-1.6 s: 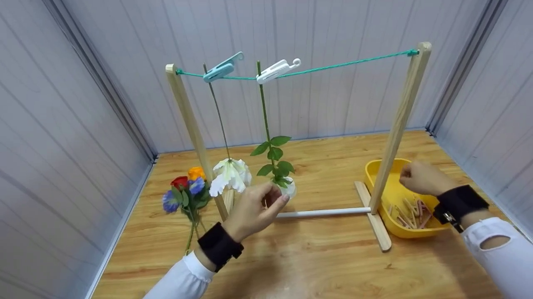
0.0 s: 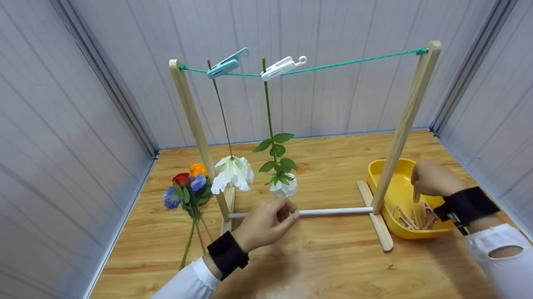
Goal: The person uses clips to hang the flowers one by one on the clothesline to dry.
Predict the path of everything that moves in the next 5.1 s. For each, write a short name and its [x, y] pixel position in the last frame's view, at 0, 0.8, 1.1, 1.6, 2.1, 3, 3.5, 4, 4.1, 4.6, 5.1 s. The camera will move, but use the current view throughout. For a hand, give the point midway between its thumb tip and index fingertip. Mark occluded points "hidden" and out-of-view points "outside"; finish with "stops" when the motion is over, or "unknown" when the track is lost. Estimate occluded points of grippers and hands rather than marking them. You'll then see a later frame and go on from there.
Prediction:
cream-yellow plastic clip: hidden [365, 185] [341, 192] [320, 204] [318, 209] [314, 220] [308, 228] [314, 222] stops
left hand: [294, 214] [306, 206] [314, 202] [319, 205] [307, 213] [306, 221] [301, 225] [272, 215] [264, 215] [225, 218] [202, 230]

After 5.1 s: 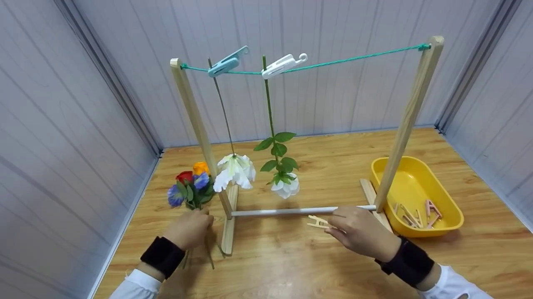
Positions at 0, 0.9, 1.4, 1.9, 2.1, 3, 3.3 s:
cream-yellow plastic clip: [320, 223] [321, 226] [320, 226] [321, 226] [322, 225] [332, 212] [336, 204]
red rose with leafy stem: [190, 194] [188, 194] [188, 189] [183, 174] [182, 169] [201, 238] [228, 231]
left hand: [205, 228] [206, 219] [202, 204] [190, 185] [188, 178] [216, 173] [230, 177]
right hand: [327, 228] [328, 232] [327, 232] [328, 232] [329, 232] [334, 218] [338, 211]

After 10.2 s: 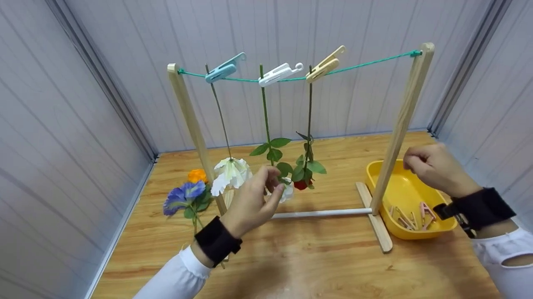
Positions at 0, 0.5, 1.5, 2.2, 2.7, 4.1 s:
cream-yellow plastic clip: hidden hidden hidden [404, 203] [354, 199] [311, 217]
left hand: [280, 180] [289, 205] [295, 215] [298, 204] [307, 201] [302, 220]
right hand: [403, 161] [392, 196] [403, 191] [395, 190] [357, 198] [308, 214]

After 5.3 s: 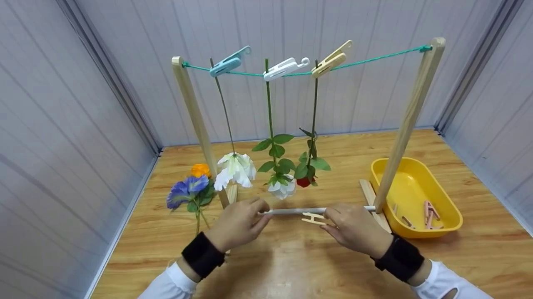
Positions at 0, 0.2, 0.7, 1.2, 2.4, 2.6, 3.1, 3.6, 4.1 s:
cream-yellow plastic clip: [315, 218] [315, 219] [316, 224] [317, 225] [318, 227] [318, 227] [319, 228] [320, 228] [323, 225]
blue-purple flower with stem: [188, 191] [188, 191] [188, 191] [188, 191] [193, 184] [193, 184] [192, 184] [199, 185] [201, 216]
left hand: [267, 213] [250, 215] [217, 221] [208, 225] [202, 212] [202, 205] [204, 194] [189, 169] [192, 165]

